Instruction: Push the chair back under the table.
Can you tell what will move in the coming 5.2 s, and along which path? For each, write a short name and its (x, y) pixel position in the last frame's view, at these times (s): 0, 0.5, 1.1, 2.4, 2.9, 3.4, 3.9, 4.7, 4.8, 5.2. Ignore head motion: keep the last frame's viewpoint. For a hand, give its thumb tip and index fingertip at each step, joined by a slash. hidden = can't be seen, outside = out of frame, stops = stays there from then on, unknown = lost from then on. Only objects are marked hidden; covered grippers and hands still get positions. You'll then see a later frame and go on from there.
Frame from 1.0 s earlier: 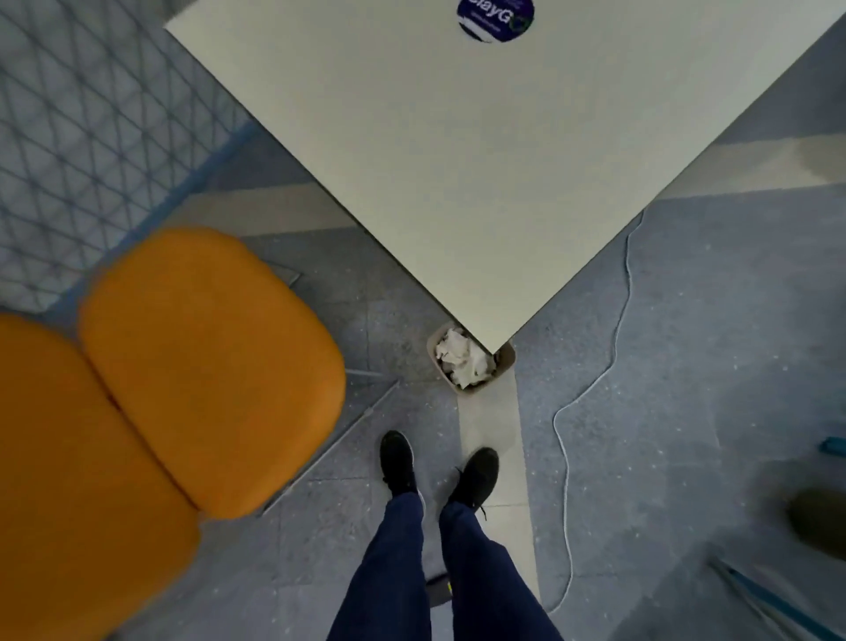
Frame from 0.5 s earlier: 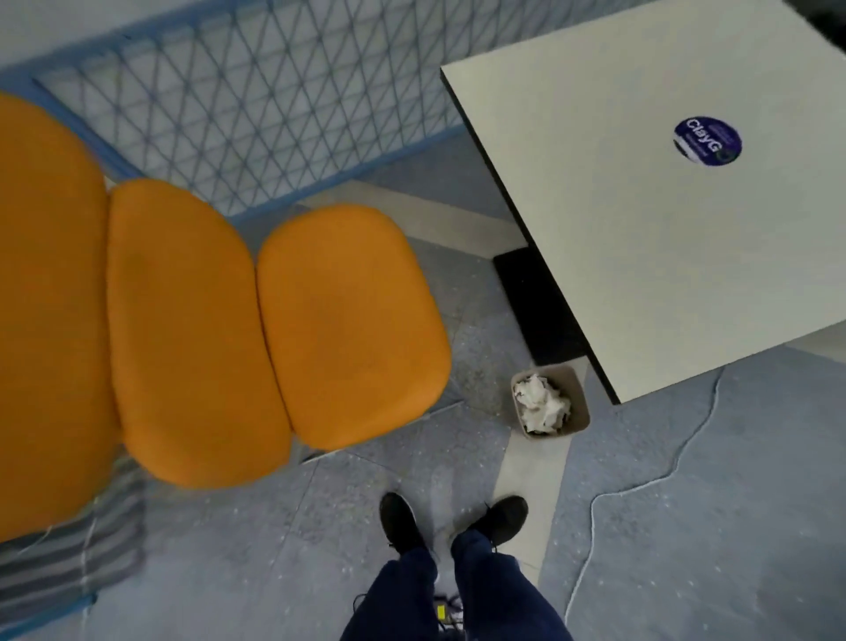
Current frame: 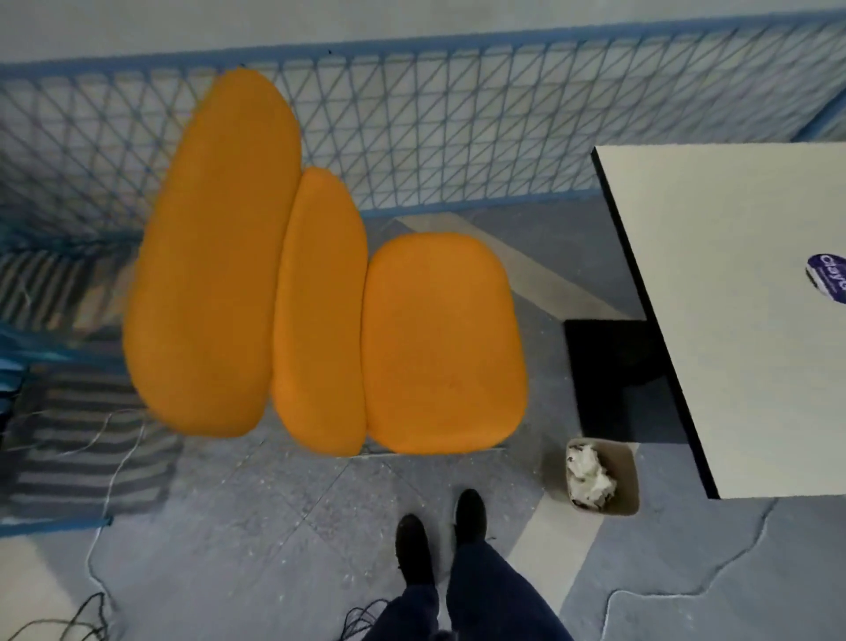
orange padded chair: (321, 297) (321, 297) (321, 297) (321, 297) (321, 297) (321, 297) (350, 304) (411, 305) (426, 305) (476, 307)

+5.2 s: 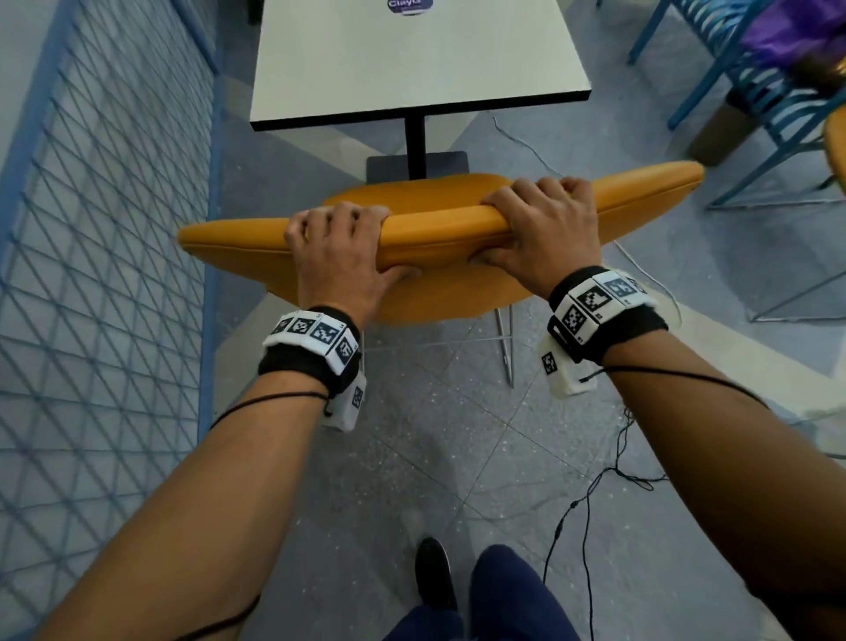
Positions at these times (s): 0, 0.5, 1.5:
orange padded chair: (436, 247) (430, 170) (431, 103)
left hand: (418, 265)/(380, 218) (411, 159)/(377, 118) (411, 82)/(377, 49)
right hand: (472, 255)/(491, 206) (458, 151)/(475, 107) (450, 70)/(465, 37)

